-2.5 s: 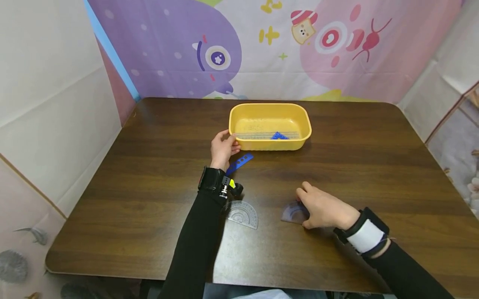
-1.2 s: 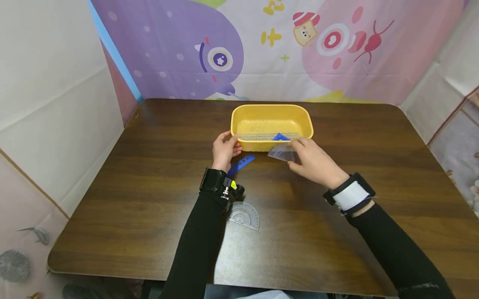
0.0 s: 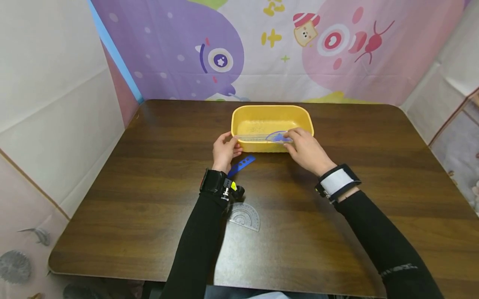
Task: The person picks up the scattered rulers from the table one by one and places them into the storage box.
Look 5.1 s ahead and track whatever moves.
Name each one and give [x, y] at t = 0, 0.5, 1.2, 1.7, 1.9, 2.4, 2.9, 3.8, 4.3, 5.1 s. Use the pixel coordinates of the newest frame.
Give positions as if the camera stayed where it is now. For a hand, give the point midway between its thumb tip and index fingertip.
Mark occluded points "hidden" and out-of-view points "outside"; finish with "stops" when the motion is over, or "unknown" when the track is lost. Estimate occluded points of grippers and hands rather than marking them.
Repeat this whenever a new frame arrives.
right hand: [280, 141] [278, 140] [275, 140] [276, 140] [276, 140] [275, 140] [276, 142] [274, 144] [272, 152] [259, 175]

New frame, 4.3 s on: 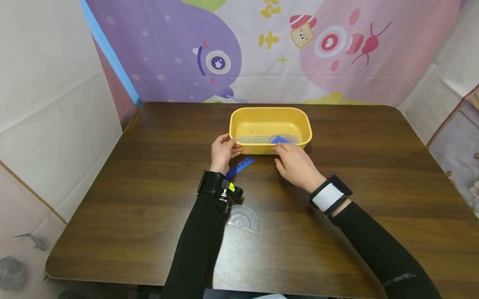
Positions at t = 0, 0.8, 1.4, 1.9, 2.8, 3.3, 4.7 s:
clear gray protractor: [242, 219] [242, 219] [242, 219] [241, 218] [242, 229] [242, 217] [268, 130]
right hand: [270, 153] [257, 177] [249, 211] [248, 220] [246, 223] [251, 214] [275, 133]

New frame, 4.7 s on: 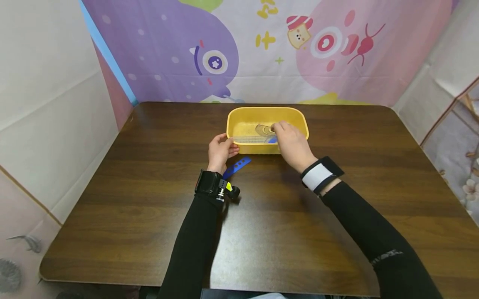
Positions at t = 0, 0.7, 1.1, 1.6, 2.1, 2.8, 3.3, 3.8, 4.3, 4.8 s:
left hand: [229, 137] [229, 137] [230, 137] [229, 137] [229, 137] [229, 137] [229, 137] [230, 137] [238, 158] [242, 168]
right hand: [273, 134] [272, 139] [270, 142] [269, 141] [273, 140] [299, 129] stops

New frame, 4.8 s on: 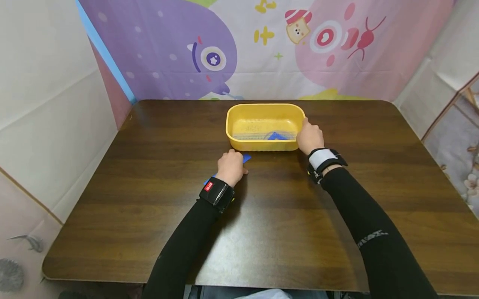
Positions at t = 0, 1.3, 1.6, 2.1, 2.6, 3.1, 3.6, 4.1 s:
blue straight ruler: [230, 169] [232, 164] [227, 165] [230, 147] [246, 129] [253, 130] [257, 131] [264, 139]
left hand: [241, 166] [237, 159] [237, 158] [241, 143] [254, 129] [257, 132] [263, 132] [263, 133]

